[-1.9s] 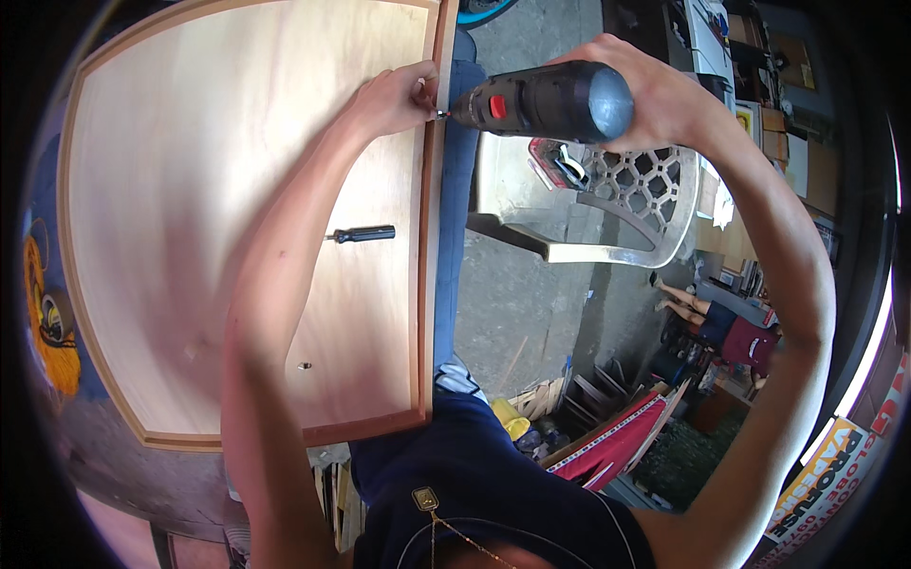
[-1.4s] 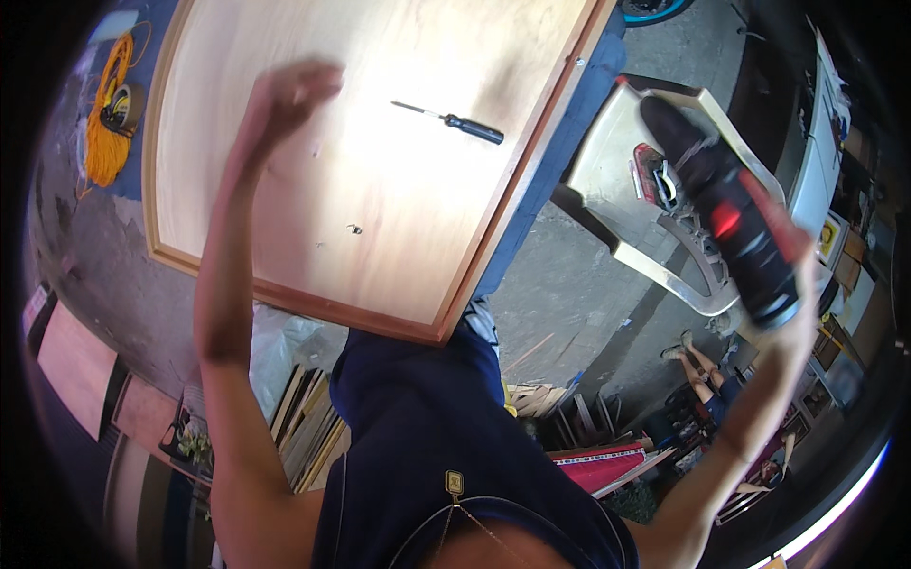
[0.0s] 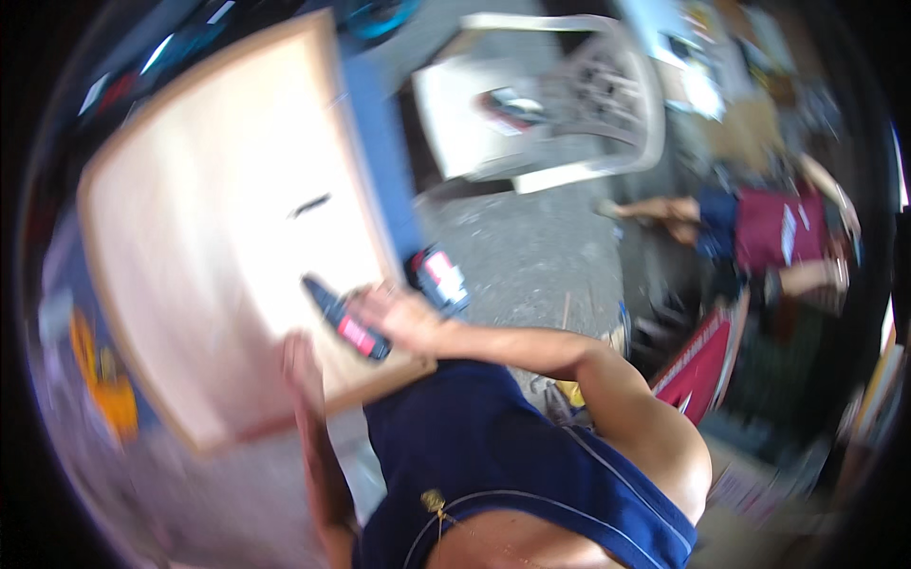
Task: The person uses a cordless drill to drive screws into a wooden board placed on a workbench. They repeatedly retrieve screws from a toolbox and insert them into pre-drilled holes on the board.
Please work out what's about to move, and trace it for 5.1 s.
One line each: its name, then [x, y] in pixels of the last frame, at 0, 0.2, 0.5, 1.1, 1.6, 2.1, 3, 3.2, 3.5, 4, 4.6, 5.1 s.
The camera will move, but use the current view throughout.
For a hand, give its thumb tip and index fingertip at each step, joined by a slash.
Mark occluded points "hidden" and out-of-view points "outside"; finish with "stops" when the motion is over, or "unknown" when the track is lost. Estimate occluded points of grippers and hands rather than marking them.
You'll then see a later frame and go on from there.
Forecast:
black and red cordless drill: [359, 324] [363, 326] [363, 325] [363, 325] [363, 325] [363, 325] [363, 325] [363, 325] [352, 325] [361, 324] [483, 169] [465, 117]
small screw: hidden hidden hidden hidden [332, 242] [337, 244] [337, 232] [320, 185] [327, 118] [332, 116] hidden hidden
left hand: [305, 345]/[304, 337] [301, 338]/[300, 335] [296, 338]/[292, 334] [300, 284]/[298, 279] [331, 252]/[322, 240] [342, 256]/[325, 248] [332, 241]/[329, 229] [316, 187]/[318, 180] [326, 124]/[329, 120] [328, 122]/[331, 118] [342, 119]/[343, 114] [344, 116]/[349, 110]
right hand: [380, 323]/[353, 306] [373, 325]/[354, 303] [324, 336]/[318, 325] [305, 289]/[299, 283] [339, 241]/[333, 218] [349, 253]/[349, 225] [344, 243]/[346, 211] [356, 257]/[351, 232] [390, 341]/[353, 299] [390, 338]/[356, 288] [497, 220]/[478, 183] [486, 160]/[466, 132]

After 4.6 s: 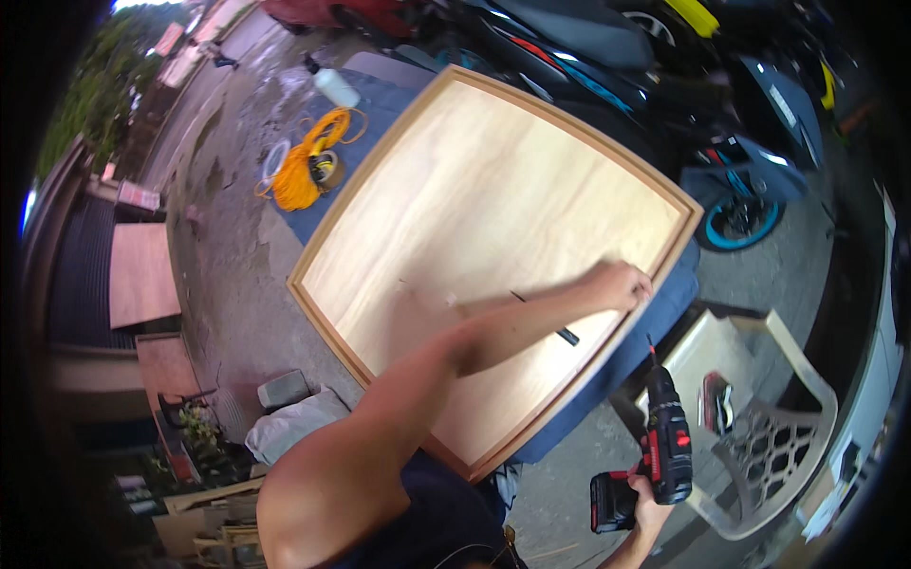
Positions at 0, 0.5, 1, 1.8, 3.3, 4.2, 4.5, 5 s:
black and red cordless drill: [668, 448] [700, 407] [708, 382] [708, 378] [721, 299] [716, 297] [716, 299] [706, 303]
left hand: [641, 296]/[645, 291] [645, 296]/[651, 296] [637, 287]/[642, 285] [638, 285]/[640, 285] [639, 287]/[640, 266] stops
right hand: [631, 482]/[654, 449] [676, 445]/[689, 411] [682, 420]/[693, 397] [683, 415]/[695, 393] [722, 350]/[719, 339] [718, 345]/[718, 334] [716, 347]/[716, 330] [709, 347]/[714, 313]

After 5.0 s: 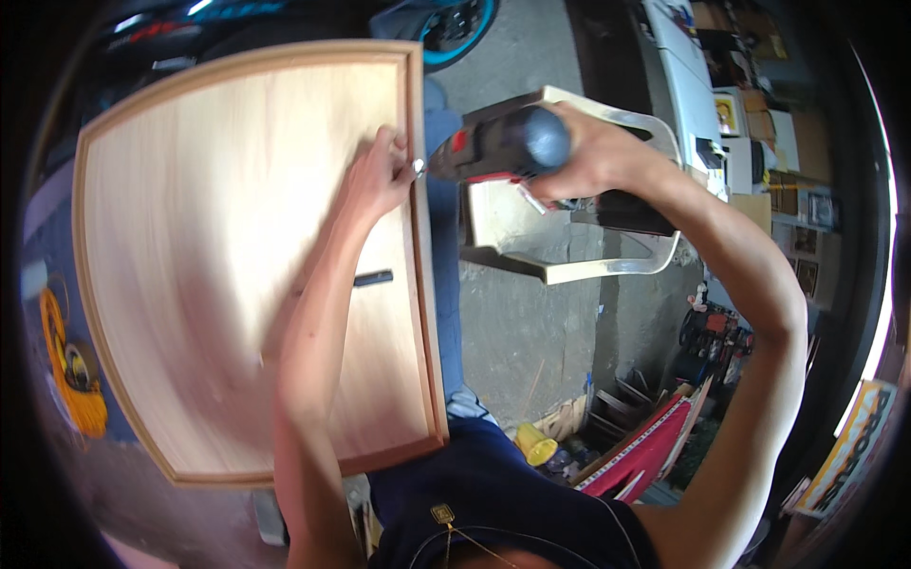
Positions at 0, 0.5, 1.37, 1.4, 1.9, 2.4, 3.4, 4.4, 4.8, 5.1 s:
black and red cordless drill: [505, 147] [462, 140] [425, 432] [416, 434] [365, 401] [343, 403] [378, 438] hidden hidden hidden
left hand: [406, 168]/[394, 148] [397, 165]/[391, 151] [216, 352]/[196, 343] [218, 363]/[197, 354] [274, 341]/[256, 335] [227, 404]/[211, 401] [447, 375]/[434, 363] [612, 467]/[611, 453] [586, 486]/[586, 472] [581, 499]/[580, 487]
right hand: [541, 188]/[519, 149] [507, 176]/[492, 159] [456, 411]/[425, 398] [447, 410]/[416, 398] [404, 395]/[373, 377] [387, 410]/[356, 383] [503, 415]/[507, 396] [514, 487]/[509, 483] [574, 520]/[569, 515] [594, 519]/[590, 514]

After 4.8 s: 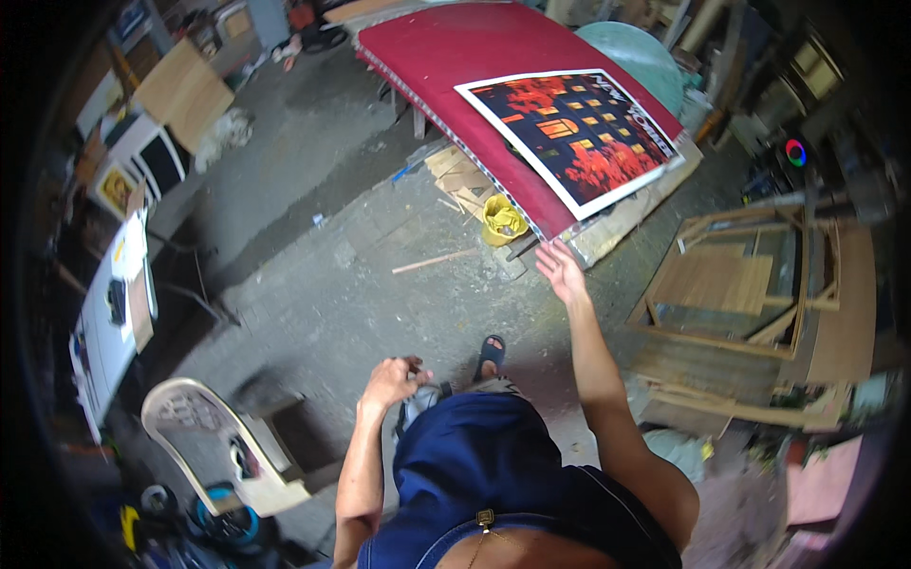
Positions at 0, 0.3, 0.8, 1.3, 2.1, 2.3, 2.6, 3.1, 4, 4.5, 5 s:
New Yorker poster: [572, 135] [567, 133] [577, 100] [567, 92] [569, 91] [568, 91] [568, 90] [568, 90] [571, 92] [572, 94] [567, 107]
left hand: [431, 378]/[417, 367] [480, 324]/[467, 315] [506, 180]/[507, 175] [534, 162]/[538, 162] [527, 164]/[531, 168] [526, 162]/[533, 168] [529, 159]/[532, 161] [563, 141]/[566, 144] [592, 158]/[596, 160] [589, 147]/[595, 144] [538, 175]/[535, 179]
right hand: [552, 250]/[552, 242] [552, 187]/[549, 186] [608, 152]/[598, 143] [612, 150]/[601, 145] [617, 144]/[602, 140] [618, 142]/[603, 138] [618, 141]/[603, 136] [620, 138]/[602, 133] [617, 136]/[600, 129] [618, 135]/[602, 129] [612, 157]/[594, 152]

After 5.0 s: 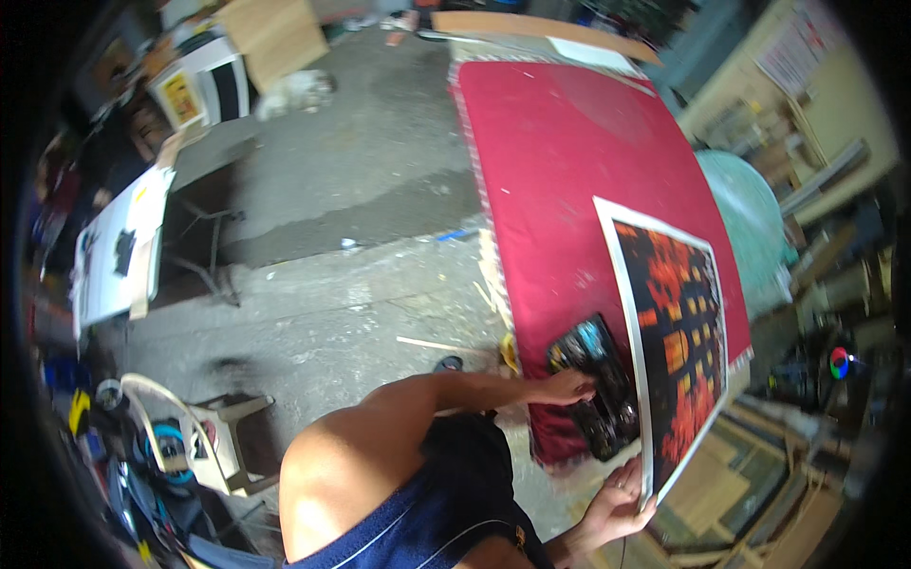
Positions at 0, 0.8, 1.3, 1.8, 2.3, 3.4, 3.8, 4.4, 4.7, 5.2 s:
New Yorker poster: [672, 341] [635, 320] [651, 340] stops
small metal hanger bracket: hidden [333, 475] [299, 539] outside outside outside outside outside outside outside
left hand: [591, 394]/[585, 392] [333, 465]/[339, 467] [303, 532]/[307, 530] outside outside outside outside outside outside outside
right hand: [657, 501]/[652, 462] [569, 434]/[557, 422] [304, 536]/[303, 526] [254, 564]/[255, 565] outside outside outside outside outside outside

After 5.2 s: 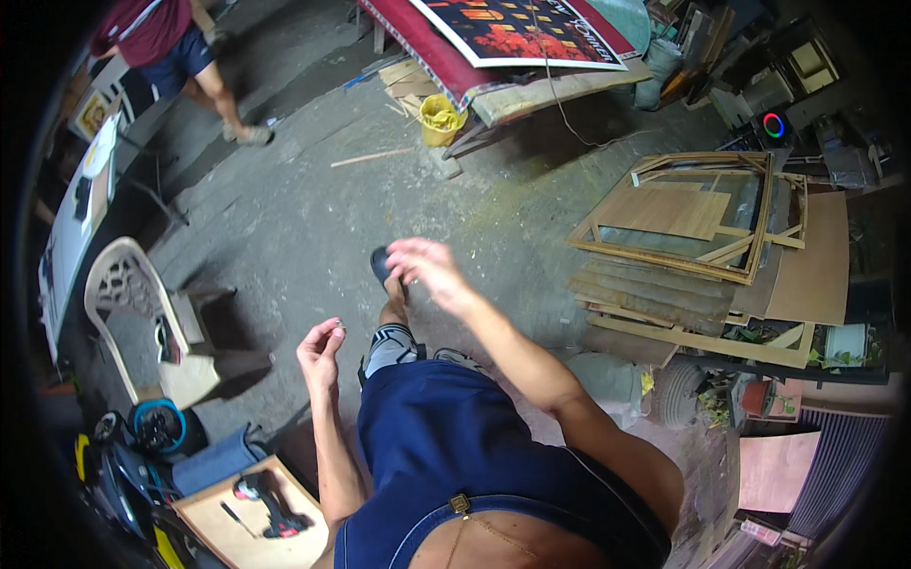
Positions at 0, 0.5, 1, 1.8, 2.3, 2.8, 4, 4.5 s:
New Yorker poster: [520, 26] [513, 25] [527, 3] [535, 2] [522, 5] [498, 11] stops
small metal hanger bracket: [342, 327] [406, 115] hidden hidden hidden hidden hidden hidden
left hand: [338, 329]/[334, 319] [401, 121]/[408, 115] [520, 62]/[523, 60] [528, 58]/[525, 57] [443, 175]/[437, 176] [446, 396]/[437, 397] outside outside
right hand: [398, 257]/[393, 249] [506, 63]/[497, 69] [467, 10]/[478, 3] [470, 5]/[465, 12] [493, 32]/[483, 36] [381, 253]/[368, 251] outside outside/[313, 568]

